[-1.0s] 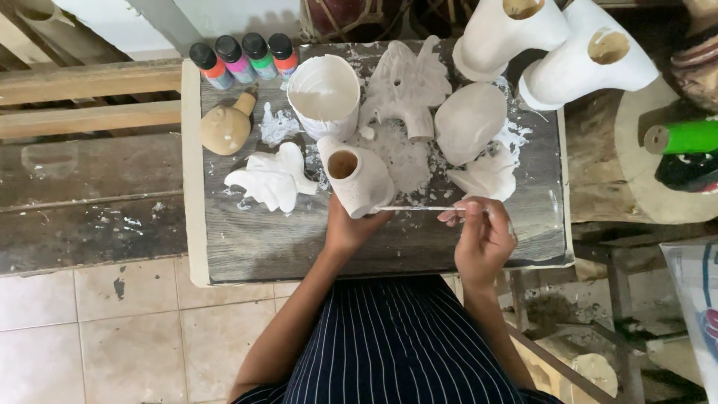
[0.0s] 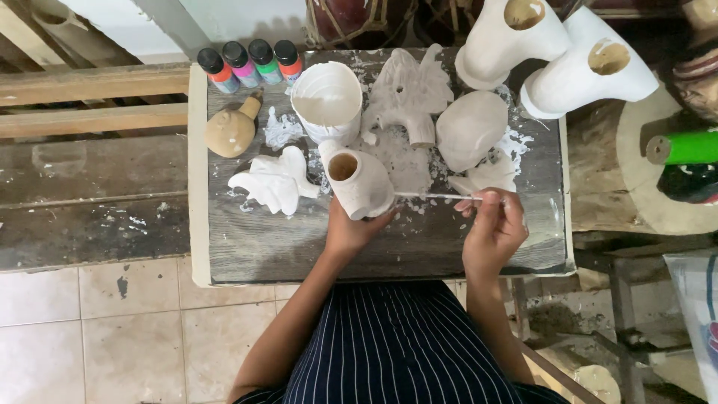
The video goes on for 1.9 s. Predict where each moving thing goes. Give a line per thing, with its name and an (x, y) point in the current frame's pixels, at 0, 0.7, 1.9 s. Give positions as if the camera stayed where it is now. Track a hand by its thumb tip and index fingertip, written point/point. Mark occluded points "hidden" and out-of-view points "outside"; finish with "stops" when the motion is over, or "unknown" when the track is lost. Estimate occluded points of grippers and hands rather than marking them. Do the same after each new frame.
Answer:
thin white paintbrush: (444, 196) (419, 223) (441, 197)
right hand: (494, 194)/(476, 200) (462, 226)/(449, 228) (491, 197)/(474, 202)

